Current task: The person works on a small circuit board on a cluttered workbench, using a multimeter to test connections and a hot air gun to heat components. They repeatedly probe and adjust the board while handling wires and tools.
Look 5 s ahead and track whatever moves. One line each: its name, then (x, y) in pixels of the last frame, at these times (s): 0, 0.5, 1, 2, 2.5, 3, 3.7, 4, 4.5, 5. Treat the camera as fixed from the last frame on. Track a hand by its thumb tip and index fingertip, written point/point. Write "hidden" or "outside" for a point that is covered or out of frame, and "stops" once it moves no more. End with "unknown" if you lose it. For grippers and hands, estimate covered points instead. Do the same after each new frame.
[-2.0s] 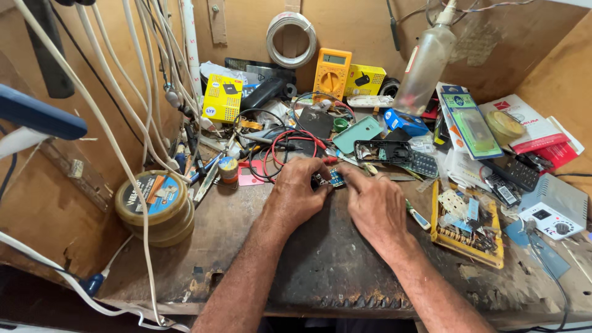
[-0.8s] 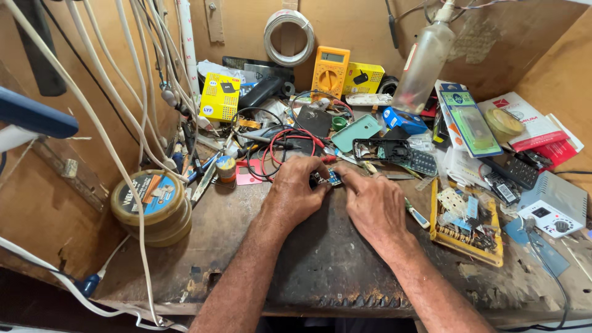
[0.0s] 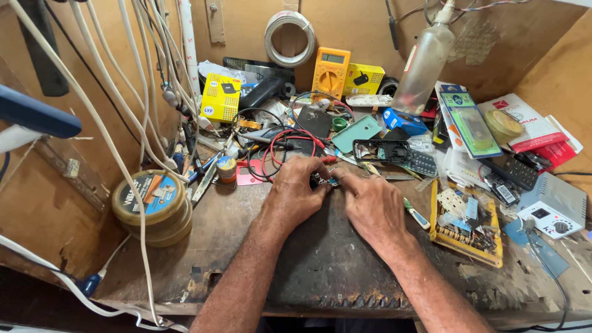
right hand: (348, 187)/(335, 172) (349, 188)/(336, 168) (347, 187)/(334, 170) (348, 184)/(333, 171) (347, 187)/(331, 171) (347, 188)/(332, 171) (355, 179)/(345, 166) (351, 182)/(339, 166) (349, 185)/(338, 170) (356, 187)/(347, 175)

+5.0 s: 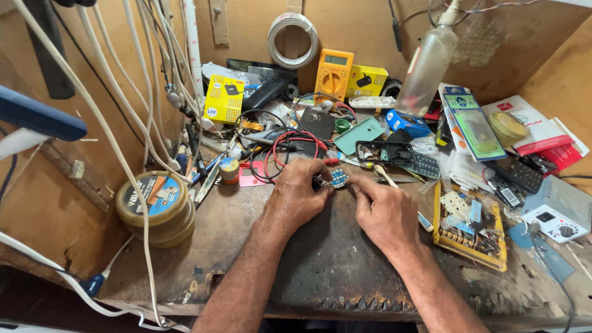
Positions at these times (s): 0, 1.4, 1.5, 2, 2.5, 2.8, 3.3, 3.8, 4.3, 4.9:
right hand: (359, 189)/(349, 177) (355, 203)/(338, 186) (361, 202)/(341, 183) (365, 202)/(350, 184) (365, 199)/(357, 188) (360, 197)/(350, 182) (359, 197)/(350, 185) (365, 189)/(363, 182) (347, 176)/(356, 177) (352, 179)/(357, 179)

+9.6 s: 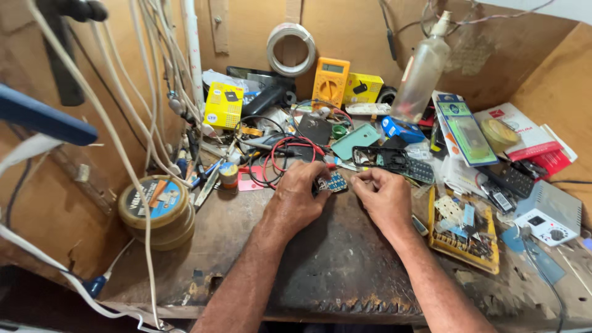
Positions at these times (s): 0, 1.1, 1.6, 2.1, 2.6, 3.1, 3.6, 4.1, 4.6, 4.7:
left hand: (327, 192)/(326, 177) (333, 192)/(334, 183) (332, 189)/(332, 177) (329, 191)/(328, 158) (326, 190)/(325, 158) stops
right hand: (354, 178)/(355, 180) (355, 172)/(359, 176) (358, 189)/(343, 166) (357, 182)/(353, 168) (332, 196)/(330, 179) (336, 200)/(337, 173) (334, 200)/(332, 175) (338, 198)/(340, 172) (354, 186)/(347, 172) (349, 189)/(344, 180)

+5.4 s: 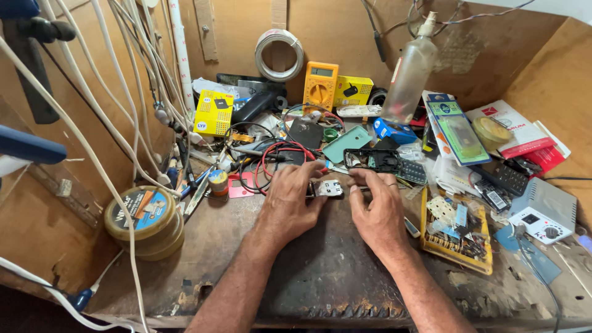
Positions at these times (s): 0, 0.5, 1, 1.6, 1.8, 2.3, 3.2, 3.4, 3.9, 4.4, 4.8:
right hand: (356, 190)/(353, 174) (344, 197)/(346, 165) (341, 200)/(343, 166) (346, 198)/(342, 176) (345, 199)/(341, 179) (349, 193)/(347, 176) (353, 191)/(351, 174) (347, 196)/(345, 175) (334, 193)/(339, 171) (331, 193)/(328, 179) (337, 188)/(333, 172)

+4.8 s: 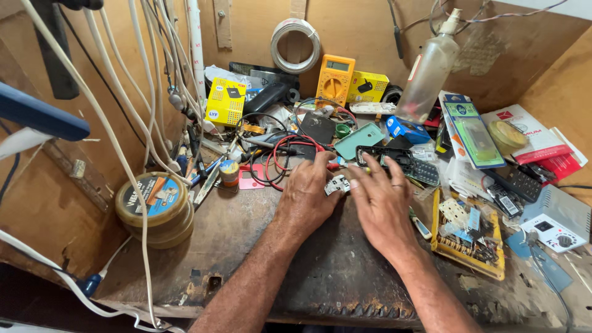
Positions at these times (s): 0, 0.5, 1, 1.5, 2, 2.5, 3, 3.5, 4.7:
right hand: (354, 184)/(350, 168) (359, 185)/(355, 177) (368, 180)/(356, 173) (345, 195)/(341, 173) (342, 195)/(341, 174) (347, 196)/(346, 173) (357, 186)/(354, 168) stops

